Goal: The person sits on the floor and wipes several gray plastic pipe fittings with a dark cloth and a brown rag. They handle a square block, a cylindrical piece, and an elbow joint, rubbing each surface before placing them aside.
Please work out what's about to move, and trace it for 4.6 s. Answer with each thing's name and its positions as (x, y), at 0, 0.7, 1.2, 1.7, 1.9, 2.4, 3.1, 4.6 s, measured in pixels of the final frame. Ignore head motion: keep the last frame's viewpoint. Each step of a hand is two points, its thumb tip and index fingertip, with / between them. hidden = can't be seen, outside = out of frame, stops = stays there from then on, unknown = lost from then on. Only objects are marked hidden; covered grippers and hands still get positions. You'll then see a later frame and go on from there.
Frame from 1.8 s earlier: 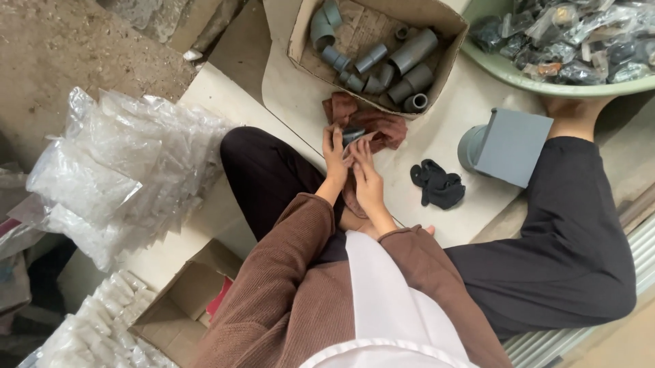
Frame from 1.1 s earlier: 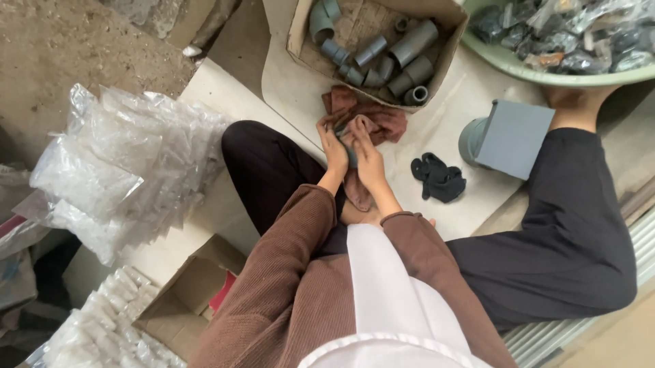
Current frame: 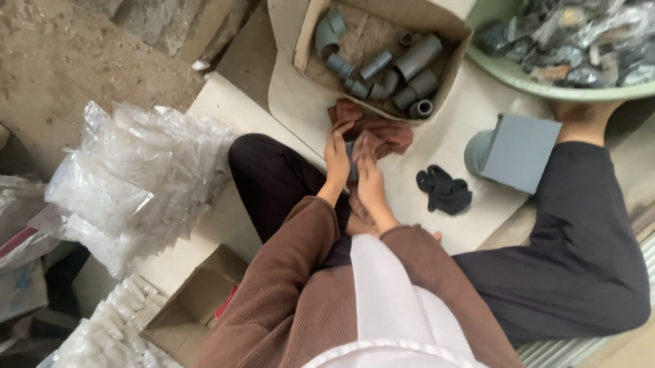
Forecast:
gray cylindrical pipe fitting: (352, 159) (368, 165) (360, 163) (360, 166) (367, 173) (371, 165) (348, 145) (375, 143)
brown rag: (375, 135) (379, 139) (378, 136) (379, 137) (379, 138) (378, 131) (380, 151) (398, 143)
left hand: (338, 129)/(353, 119) (354, 134)/(352, 116) (344, 128)/(356, 119) (343, 140)/(357, 122) (354, 143)/(361, 120) (359, 137)/(378, 139) (327, 133)/(335, 131) (374, 170)/(365, 146)
right hand: (359, 154)/(363, 143) (378, 165)/(385, 144) (370, 165)/(371, 155) (372, 153)/(374, 147) (374, 167)/(374, 153) (383, 165)/(385, 160) (401, 163)/(397, 159) (383, 157)/(383, 159)

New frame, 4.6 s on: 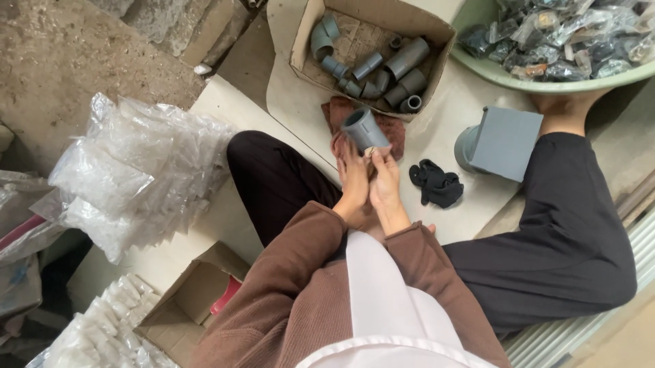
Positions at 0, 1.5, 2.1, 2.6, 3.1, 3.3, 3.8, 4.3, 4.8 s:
gray cylindrical pipe fitting: (365, 133) (360, 150) (367, 165) (353, 149) (334, 167) (342, 183) (356, 147) (365, 161) (363, 149)
brown rag: (387, 135) (384, 142) (371, 139) (381, 137) (371, 139) (372, 140) (382, 138) (369, 137) (369, 173)
left hand: (364, 155)/(355, 135) (336, 120)/(347, 124) (356, 187)/(360, 163) (352, 160)/(339, 127) (358, 153)/(353, 143) (359, 134)/(363, 164) (344, 128)/(341, 145) (357, 176)/(370, 148) (356, 157)/(348, 137)
right hand: (374, 148)/(373, 151) (357, 168)/(369, 160) (391, 162)/(383, 176) (383, 150)/(375, 158) (349, 173)/(356, 171) (351, 171)/(363, 175) (365, 162)/(373, 160) (387, 149)/(380, 166) (379, 153)/(375, 164)

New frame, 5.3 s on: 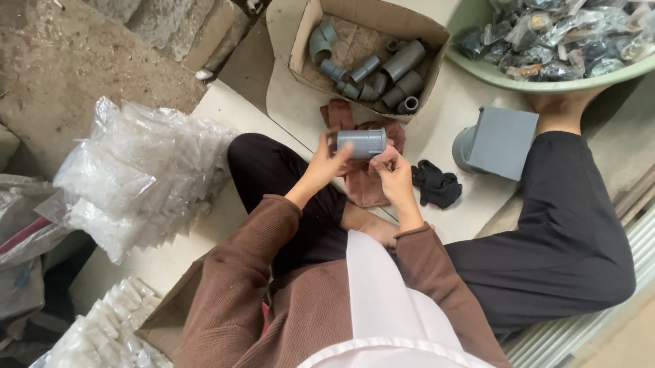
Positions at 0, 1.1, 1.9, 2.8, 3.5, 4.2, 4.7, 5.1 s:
gray cylindrical pipe fitting: (361, 143) (338, 157) (437, 142) (524, 132) stops
brown rag: (366, 174) (367, 139) (359, 141) stops
gray-green elbow fitting: (320, 41) (320, 41) (320, 41) (320, 41) (320, 41) (320, 41) (321, 38) (346, 37)
left hand: (363, 150)/(346, 127) (328, 155)/(320, 153) (412, 141)/(402, 121) (456, 115)/(467, 113) (339, 154)/(348, 113) (312, 89)/(320, 90) (299, 55)/(296, 41) (306, 60)/(303, 46)
right hand: (370, 158)/(374, 162) (352, 162)/(360, 156) (465, 153)/(475, 124) (464, 139)/(490, 110) (352, 171)/(351, 147) (363, 114)/(385, 87) (325, 53)/(333, 11) (345, 53)/(362, 10)

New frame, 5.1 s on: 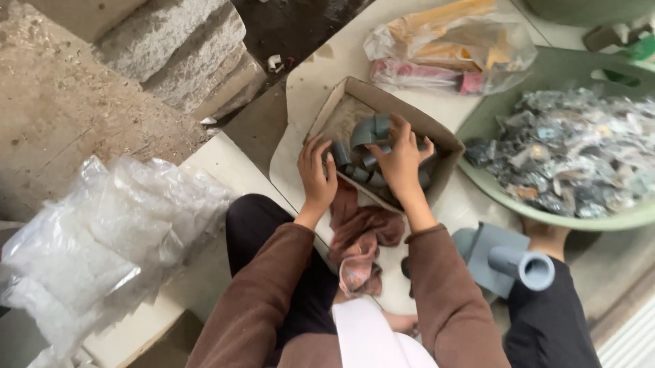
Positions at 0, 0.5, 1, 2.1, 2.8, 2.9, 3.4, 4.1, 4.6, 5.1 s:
gray-green elbow fitting: (370, 133) (389, 251) (368, 248) (362, 243) (372, 246) (370, 245) (376, 259) (386, 269) (384, 273) (400, 272)
black cloth: (406, 269) (406, 269) (406, 269) (420, 268) (393, 261) (392, 260) (396, 270) (407, 295) (404, 286) (432, 291)
left hand: (332, 156)/(331, 141) (390, 305)/(396, 218) (366, 276)/(388, 235) (380, 270)/(358, 225) (381, 272)/(370, 231) (379, 274)/(367, 229) (384, 293)/(376, 239) (395, 318)/(394, 251) (403, 327)/(380, 255) (409, 352)/(375, 256)
right hand: (369, 151)/(394, 119) (400, 270)/(421, 234) (400, 272)/(420, 249) (418, 280)/(424, 259) (386, 278)/(382, 263) (388, 274)/(382, 266) (399, 282)/(393, 278) (400, 328)/(395, 316) (417, 281)/(407, 266) (425, 294)/(431, 285)

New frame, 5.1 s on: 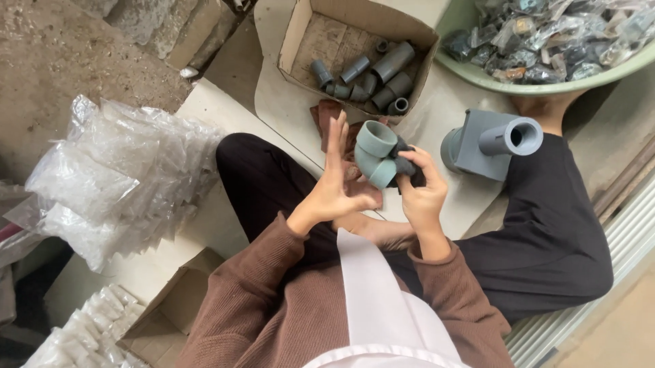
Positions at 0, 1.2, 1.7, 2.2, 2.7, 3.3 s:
gray-green elbow fitting: (375, 153) (353, 164) (356, 171) (359, 173) (356, 156) (352, 173)
black cloth: (406, 164) (362, 140) (368, 150) (373, 150) (374, 162) (375, 152)
left hand: (378, 201)/(332, 118) (325, 127)/(342, 109) (330, 129)/(359, 110) (339, 120)/(383, 99) (345, 127)/(365, 117) (351, 135)/(367, 121)
right hand: (399, 165)/(401, 152) (374, 157)/(359, 134) (372, 145)/(359, 139) (378, 142)/(362, 133) (372, 162)/(370, 140) (356, 161)/(349, 147)

